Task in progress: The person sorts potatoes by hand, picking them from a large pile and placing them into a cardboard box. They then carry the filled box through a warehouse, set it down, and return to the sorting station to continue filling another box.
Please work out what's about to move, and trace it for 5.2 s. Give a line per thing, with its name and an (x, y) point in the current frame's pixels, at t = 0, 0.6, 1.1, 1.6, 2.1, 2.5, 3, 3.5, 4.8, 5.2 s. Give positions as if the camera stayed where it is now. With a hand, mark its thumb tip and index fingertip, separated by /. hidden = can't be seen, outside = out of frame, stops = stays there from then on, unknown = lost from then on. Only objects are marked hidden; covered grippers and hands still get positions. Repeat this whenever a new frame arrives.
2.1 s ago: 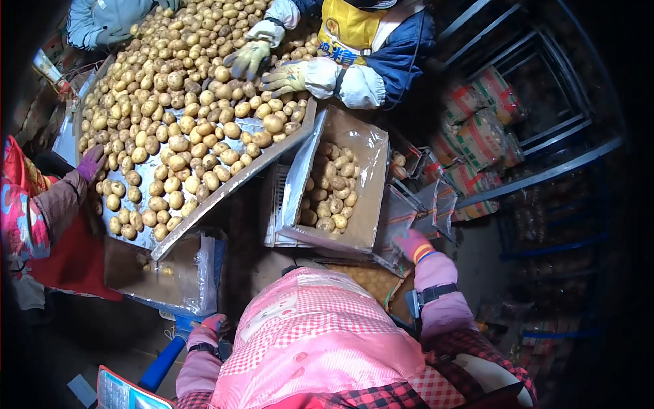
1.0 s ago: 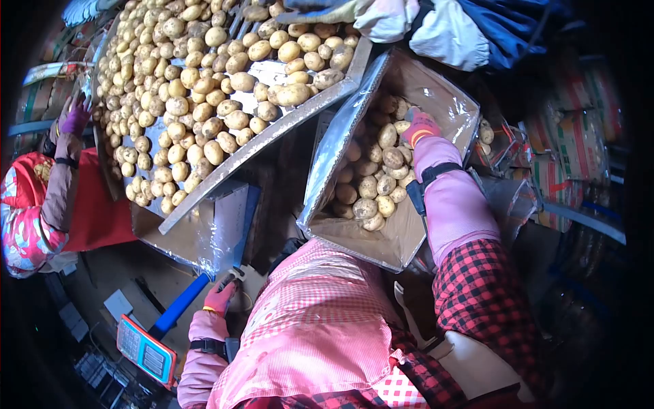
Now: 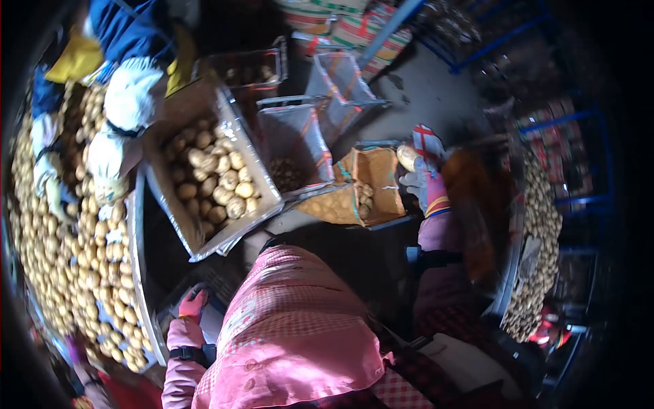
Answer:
large speckled oval potato: hidden hidden hidden (234, 205) (177, 187) (201, 169) (219, 180) (175, 171) (137, 146) (188, 118)
left hand: (202, 292)/(202, 284) (194, 296)/(194, 291) (230, 338)/(229, 334) (228, 347)/(226, 343) (218, 334)/(217, 329) (199, 319)/(198, 315) (200, 320)/(200, 316) (203, 330)/(203, 326) (225, 352)/(225, 348) (221, 342)/(222, 339)
right hand: (418, 160)/(412, 162) (234, 164)/(229, 146) (211, 207)/(218, 186) (236, 208)/(230, 196) (186, 198)/(171, 174) (214, 127)/(186, 159) (227, 131)/(200, 159) (184, 121)/(161, 146) (157, 101)/(125, 134) (183, 94)/(172, 111)

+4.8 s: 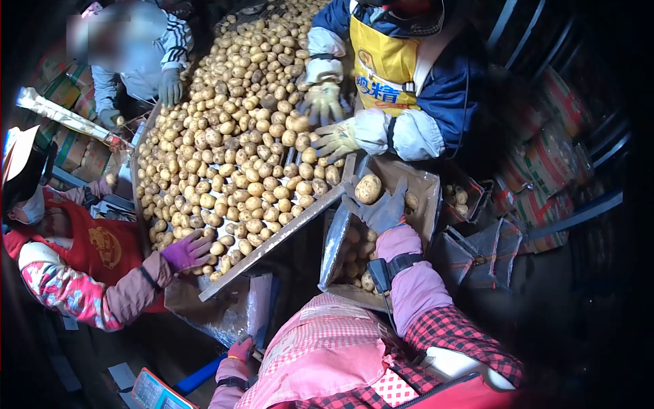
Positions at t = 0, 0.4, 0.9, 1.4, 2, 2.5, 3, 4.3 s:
large speckled oval potato: (368, 189) (413, 207) (465, 202) (382, 201) hidden hidden hidden hidden
left hand: (248, 338)/(249, 335) (255, 331)/(257, 330) (265, 327)/(266, 326) (269, 346)/(269, 342) (268, 333)/(269, 329) (263, 336)/(263, 332) stops
right hand: (409, 178)/(366, 170) (423, 187)/(407, 191) (481, 189)/(462, 188) (375, 201)/(386, 192) (375, 293)/(373, 291) (384, 254)/(378, 243) (383, 248)/(383, 215) (400, 223)/(401, 218)

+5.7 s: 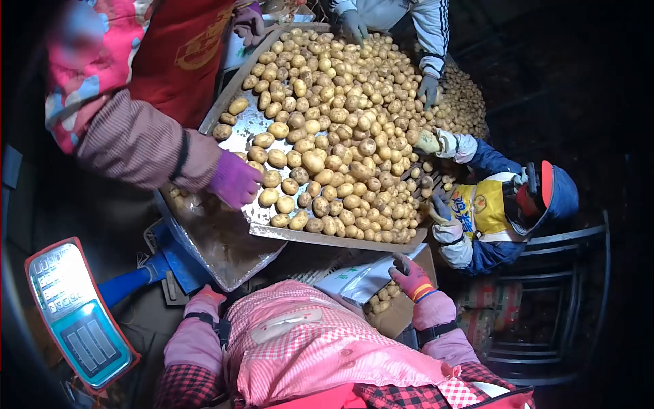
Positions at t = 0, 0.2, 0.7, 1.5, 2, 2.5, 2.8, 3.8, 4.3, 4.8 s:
round blemished potato: hidden hidden hidden hidden (370, 140) (407, 228) (369, 246) hidden hidden hidden
medium tan potato: hidden hidden hidden hidden hidden hidden hidden (386, 177) (419, 267) hidden
left hand: (225, 299)/(207, 289) (211, 310)/(197, 306) (216, 297)/(206, 286) (261, 253)/(256, 240) (281, 256)/(273, 238) (308, 245)/(306, 230) (374, 241)/(366, 229) (353, 264)/(351, 242) (323, 258)/(319, 240) (303, 263)/(295, 245)
right hand: (390, 271)/(395, 256) (354, 214)/(360, 191) (301, 150)/(298, 116) (379, 186)/(387, 169) (367, 145)/(378, 133) (413, 214)/(401, 215) (379, 226)/(363, 227) (385, 180)/(396, 172) (415, 250)/(410, 251) (337, 165)/(334, 146)

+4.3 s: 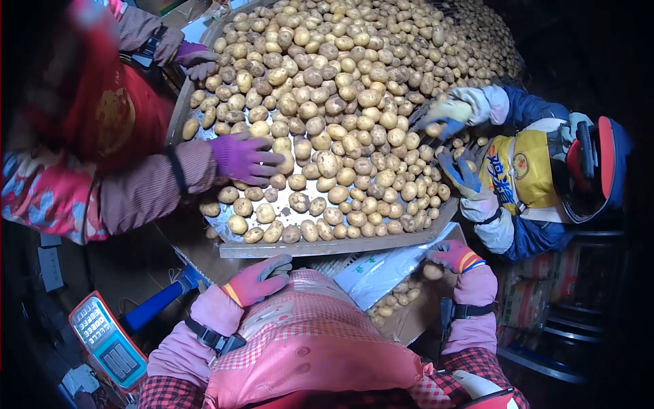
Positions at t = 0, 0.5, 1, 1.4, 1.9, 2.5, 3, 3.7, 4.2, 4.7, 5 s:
left hand: (283, 284)/(287, 259) (263, 289)/(263, 265) (260, 285)/(261, 262) (265, 281)/(264, 258) (252, 284)/(251, 262) (245, 295)/(241, 275) (251, 283)/(253, 263) (221, 302)/(219, 286) (223, 278)/(224, 262) (210, 296)/(210, 283) (226, 284)/(235, 271)
right hand: (426, 249)/(424, 248) (298, 163)/(286, 142) (335, 224)/(325, 208) (330, 152)/(322, 140) (348, 155)/(348, 143) (308, 160)/(317, 138) (423, 258)/(417, 259) (308, 225)/(323, 193) (349, 196)/(360, 173) (358, 192)/(358, 178) (319, 203)/(307, 189)

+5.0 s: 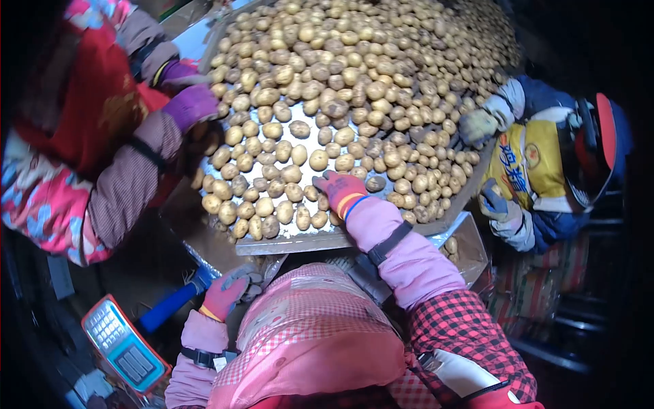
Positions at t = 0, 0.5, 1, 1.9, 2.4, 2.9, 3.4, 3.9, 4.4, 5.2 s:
small yellow potato: hidden (304, 244) (292, 262) (357, 264) (321, 257) (285, 269) (303, 265) (278, 278) (275, 280) (308, 261)
small yellow potato: hidden hidden hidden hidden hidden hidden hidden hidden (287, 267) (302, 247)
left hand: (243, 282)/(251, 269) (302, 227)/(319, 228) (297, 249)/(312, 244) (365, 252)/(372, 249) (328, 243)/(339, 245) (286, 256)/(299, 247) (308, 253)/(318, 245) (279, 267)/(292, 256) (280, 263)/(296, 253) (301, 228)/(324, 233)
right hand: (332, 198)/(321, 184) (334, 237)/(332, 215) (310, 207)/(313, 191) (513, 330)/(515, 320) (434, 224)/(440, 204) (379, 188)/(376, 178) (419, 202)/(418, 188) (333, 229)/(340, 215) (346, 190)/(344, 178) (364, 203)/(366, 179)

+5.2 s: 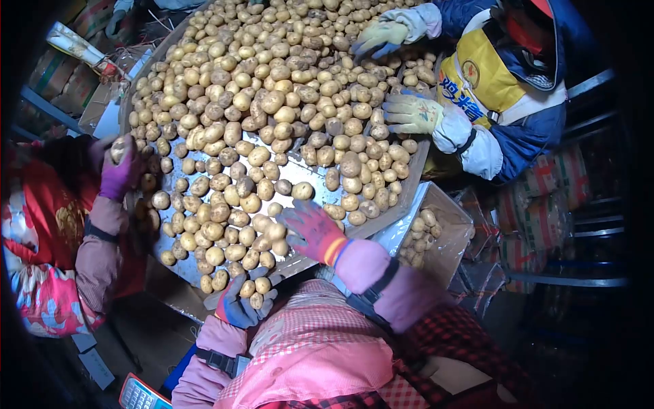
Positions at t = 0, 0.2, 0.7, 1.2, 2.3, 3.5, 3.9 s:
small yellow potato: (256, 301) (259, 296) (254, 293) (254, 293) (249, 305) (245, 266) (218, 290)
small yellow potato: (246, 289) (249, 284) (246, 281) (247, 280) (241, 293) (229, 263) (203, 284)
small round yellow potato: (263, 285) (265, 281) (261, 278) (263, 279) (256, 292) (242, 243) (213, 266)
left hand: (238, 274)/(263, 269) (242, 270)/(266, 265) (239, 266)/(263, 264) (238, 262)/(268, 265) (233, 277)/(263, 278) (222, 243)/(244, 229) (193, 259)/(213, 256)
right hand: (296, 223)/(289, 198) (335, 172)/(340, 155) (369, 174)/(372, 155) (327, 194)/(330, 167) (313, 185)/(301, 160) (255, 267)/(239, 235) (298, 176)/(275, 156)

